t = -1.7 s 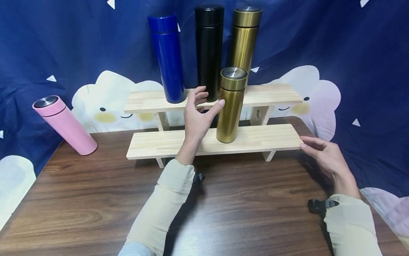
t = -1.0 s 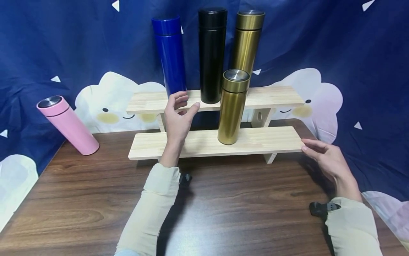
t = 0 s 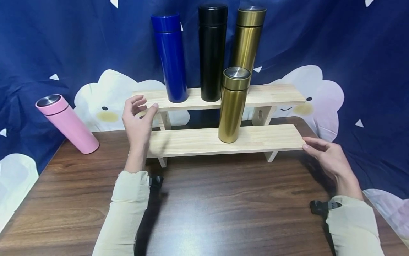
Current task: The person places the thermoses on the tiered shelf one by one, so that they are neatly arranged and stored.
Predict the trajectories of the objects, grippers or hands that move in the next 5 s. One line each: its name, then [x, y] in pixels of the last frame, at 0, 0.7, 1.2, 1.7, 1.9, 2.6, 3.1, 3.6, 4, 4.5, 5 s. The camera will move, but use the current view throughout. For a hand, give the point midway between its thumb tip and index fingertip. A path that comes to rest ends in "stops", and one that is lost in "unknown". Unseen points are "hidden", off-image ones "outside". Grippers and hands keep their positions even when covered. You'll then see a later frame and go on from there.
left hand: [155, 100] [126, 107] [114, 111] [103, 116] [96, 119] [72, 122] [63, 117] [65, 119] [69, 117] stops

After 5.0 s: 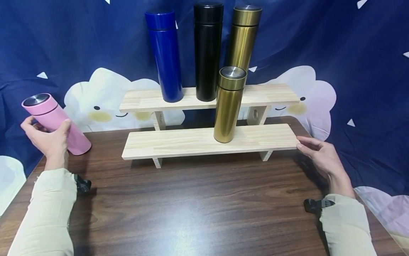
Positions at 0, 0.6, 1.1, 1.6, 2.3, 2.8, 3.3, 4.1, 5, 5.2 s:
pink thermos: [59, 125] [59, 126] [60, 124] [61, 121] [71, 117] [81, 116] [89, 115] [99, 116] [118, 117] [125, 117]
left hand: [59, 117] [57, 116] [61, 113] [62, 110] [73, 107] [85, 105] [95, 104] [106, 105] [124, 107] [128, 106]

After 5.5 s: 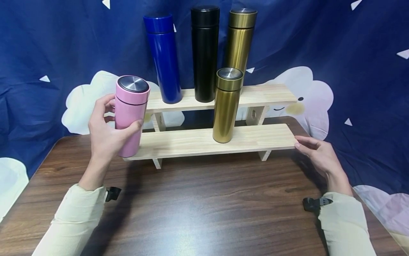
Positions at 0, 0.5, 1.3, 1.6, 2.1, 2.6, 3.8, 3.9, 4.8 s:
pink thermos: [130, 117] [141, 113] [155, 109] [162, 108] [171, 107] [177, 107] [188, 106] stops
left hand: [134, 108] [144, 105] [160, 99] [166, 98] [175, 97] [179, 97] [190, 96] stops

